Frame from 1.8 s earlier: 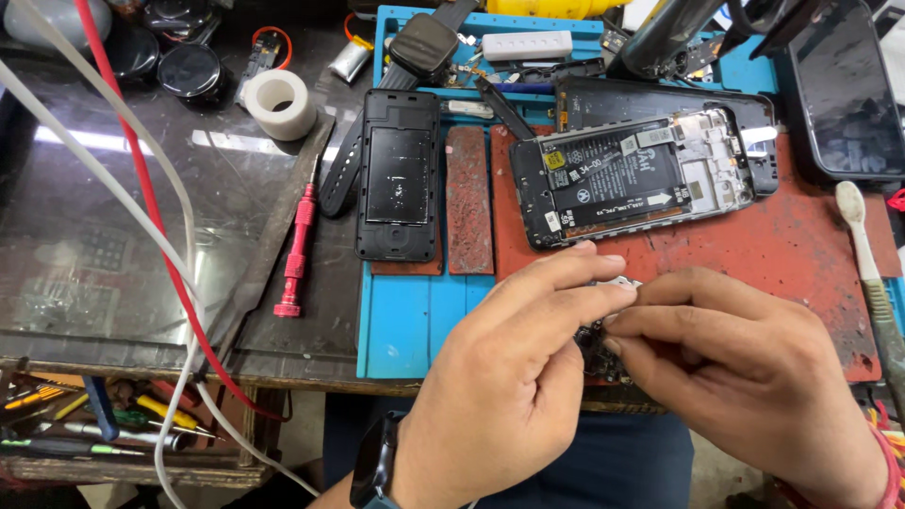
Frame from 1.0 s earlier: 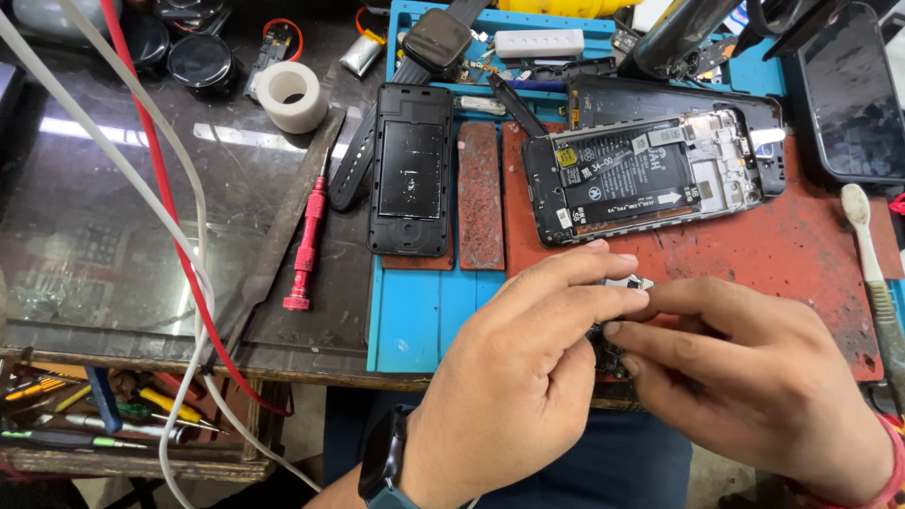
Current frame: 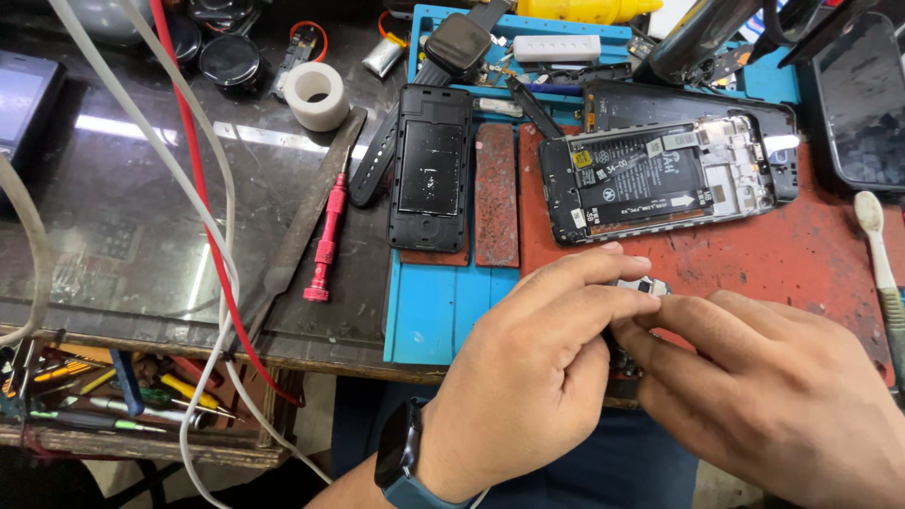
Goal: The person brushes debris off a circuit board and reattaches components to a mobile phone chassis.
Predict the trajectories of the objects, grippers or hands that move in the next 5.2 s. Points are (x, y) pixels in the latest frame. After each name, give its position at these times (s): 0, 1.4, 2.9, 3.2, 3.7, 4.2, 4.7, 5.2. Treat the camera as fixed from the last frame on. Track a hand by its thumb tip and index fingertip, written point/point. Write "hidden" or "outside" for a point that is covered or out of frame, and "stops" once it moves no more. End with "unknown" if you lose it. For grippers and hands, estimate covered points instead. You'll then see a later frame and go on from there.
small phone circuit board: (631, 328) (629, 328) (626, 331) (629, 330) (640, 313) (634, 319) (645, 319) (659, 311)
left hand: (591, 339)/(640, 305) (592, 339)/(638, 305) (590, 339)/(634, 310) (593, 338)/(640, 307) (587, 337)/(623, 309) (597, 351)/(630, 302) (595, 341)/(642, 293) (603, 352)/(664, 305)
right hand: (657, 383)/(635, 340) (661, 333)/(665, 301) (661, 363)/(633, 320) (668, 340)/(648, 307) (721, 313)/(707, 290) (717, 315)/(705, 297) (699, 316)/(707, 282) (695, 382)/(688, 362)

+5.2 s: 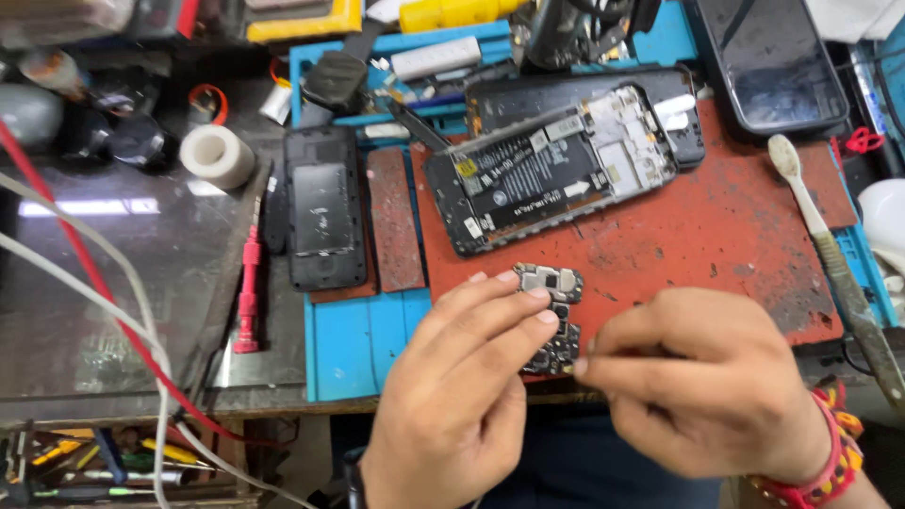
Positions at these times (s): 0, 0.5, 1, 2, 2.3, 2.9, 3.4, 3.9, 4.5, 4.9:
small phone circuit board: (550, 318) (553, 327) (588, 340) (820, 414) (775, 378) (696, 343) (684, 342) (670, 349) stops
open smartphone chassis with battery: (550, 170) (550, 170) (550, 170) (599, 265) (567, 351) stops
left hand: (510, 365)/(544, 314) (501, 372)/(546, 320) (492, 334)/(520, 236) (593, 375)/(602, 186) (576, 442)/(602, 299) (568, 439)/(562, 326) (649, 453)/(643, 425) (636, 443)/(639, 428) (613, 430)/(613, 387) (618, 433)/(616, 382)
right hand: (612, 379)/(588, 364) (572, 427)/(575, 369) (599, 417)/(593, 309) (804, 478)/(867, 386) (780, 448)/(792, 368) (714, 414)/(701, 346) (707, 411)/(689, 342) (696, 423)/(674, 344) (699, 415)/(670, 331) (696, 418)/(666, 333)

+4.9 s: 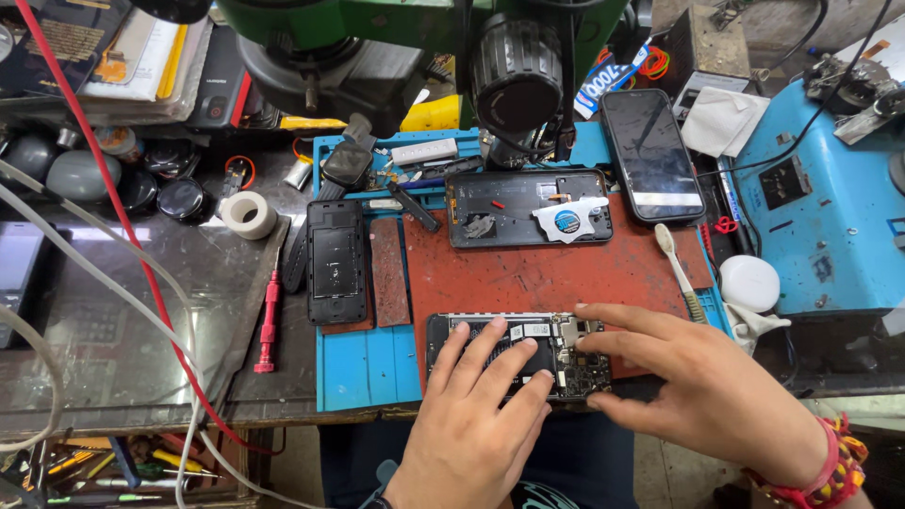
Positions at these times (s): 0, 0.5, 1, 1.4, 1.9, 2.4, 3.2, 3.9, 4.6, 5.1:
left hand: (546, 417)/(544, 378) (556, 419)/(562, 370) (554, 414)/(566, 361) (562, 400)/(573, 345) (552, 386)/(568, 333) (568, 422)/(570, 330) (585, 414)/(570, 350) (582, 428)/(570, 350) (547, 387)/(563, 343) (543, 382)/(564, 333)
right hand: (601, 405)/(581, 345) (602, 408)/(580, 350) (612, 414)/(616, 351) (589, 408)/(595, 323) (620, 398)/(608, 343) (624, 415)/(610, 391) (623, 408)/(619, 382) (610, 408)/(605, 382) (608, 414)/(609, 390) (618, 404)/(625, 386)

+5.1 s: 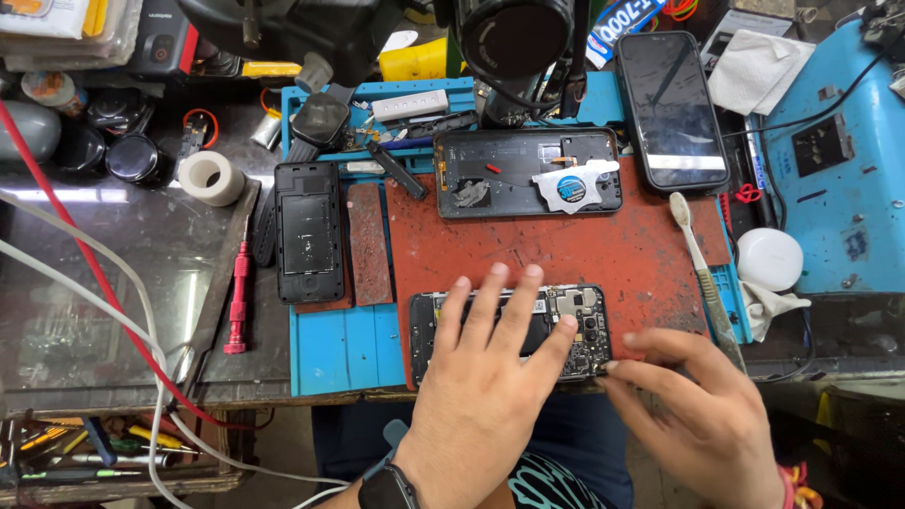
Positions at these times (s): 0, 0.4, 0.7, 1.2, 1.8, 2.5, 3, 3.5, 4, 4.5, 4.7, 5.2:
small phone circuit board: (580, 332) (585, 338) (603, 356) (596, 405) (604, 425) (618, 433) (628, 438) (621, 431) (626, 448) hidden hidden hidden
open smartphone chassis with battery: (509, 336) (514, 350) (532, 377) (581, 474) (590, 462) (637, 493) (612, 460) (609, 454) (604, 453) (642, 486) stops
left hand: (539, 369)/(565, 317) (548, 387)/(569, 326) (583, 414)/(595, 349) (580, 439)/(574, 373) (588, 454)/(587, 408) outside/(615, 470) (590, 486)/(586, 407) (574, 474)/(582, 408) (574, 484)/(584, 422) (583, 496)/(600, 452) (590, 496)/(602, 453) (582, 492)/(600, 453)
right hand: (618, 389)/(627, 371) (599, 398)/(559, 391) (612, 391)/(587, 356) (642, 417)/(600, 400) (621, 452)/(610, 401) (634, 484)/(643, 451) (646, 454)/(633, 409) (637, 447)/(627, 410) (600, 463)/(618, 416) (601, 472)/(629, 437) (603, 478)/(633, 440) (605, 480)/(635, 443)

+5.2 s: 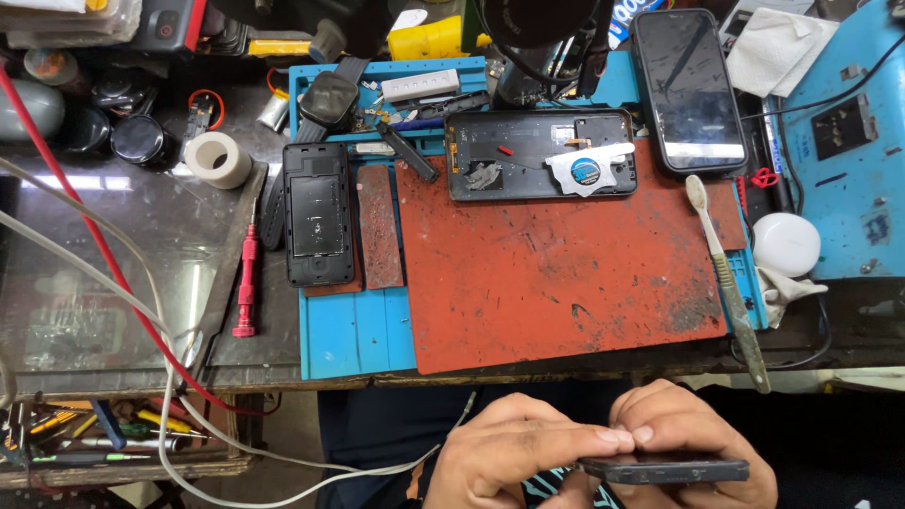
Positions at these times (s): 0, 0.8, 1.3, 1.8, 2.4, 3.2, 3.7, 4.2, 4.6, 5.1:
small phone circuit board: hidden hidden hidden hidden hidden hidden hidden (626, 418) (594, 388) (576, 401)
open smartphone chassis with battery: (653, 474) (650, 456) (658, 468) (656, 474) (638, 445) (643, 444) (655, 450) (613, 435) (597, 449) (585, 458)
left hand: (593, 479)/(613, 440) (588, 476)/(611, 431) (606, 479)/(610, 435) (598, 476)/(611, 443) (593, 465)/(590, 420) (602, 485)/(602, 425) (602, 491)/(613, 434) (591, 462)/(587, 405) (570, 422)/(566, 376) (569, 428)/(574, 392)
right hand: (616, 468)/(648, 430) (610, 457)/(640, 418) (614, 464)/(648, 428) (618, 465)/(645, 430) (606, 449)/(634, 411) (610, 451)/(646, 411) (611, 452)/(653, 422) (614, 446)/(622, 399) (642, 430)/(609, 384) (651, 441)/(602, 394)

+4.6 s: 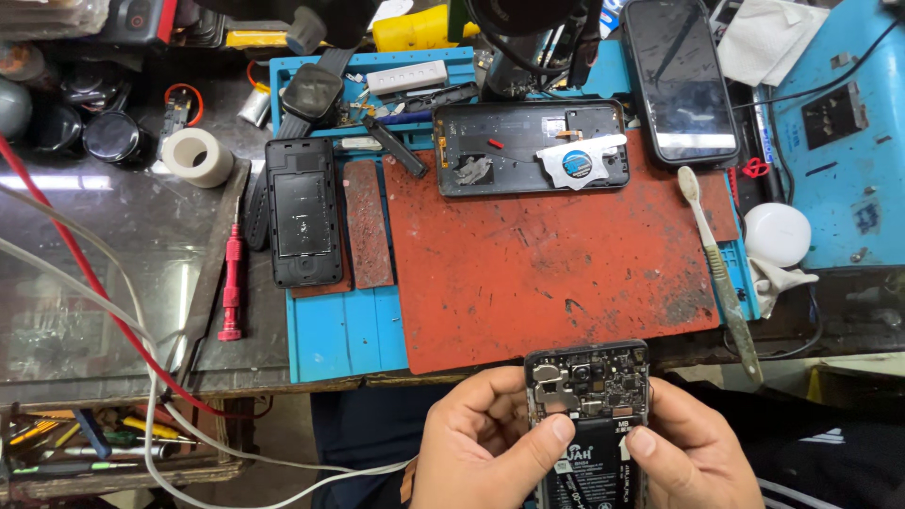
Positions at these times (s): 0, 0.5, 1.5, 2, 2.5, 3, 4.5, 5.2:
small phone circuit board: (587, 385) (569, 397) (584, 419) (587, 423) (589, 429) (589, 429) (589, 436) hidden
left hand: (563, 420)/(559, 373) (562, 426)/(567, 389) (578, 450)/(572, 407) (578, 454)/(571, 408) (583, 457)/(578, 406) (584, 458)/(578, 409) (584, 463)/(572, 409) (585, 464)/(579, 415)
right hand: (635, 425)/(601, 379) (644, 435)/(595, 390) (641, 428)/(612, 396) (634, 417)/(606, 391) (634, 416)/(613, 385) (643, 405)/(611, 384) (633, 405)/(608, 380) (633, 413)/(607, 388)

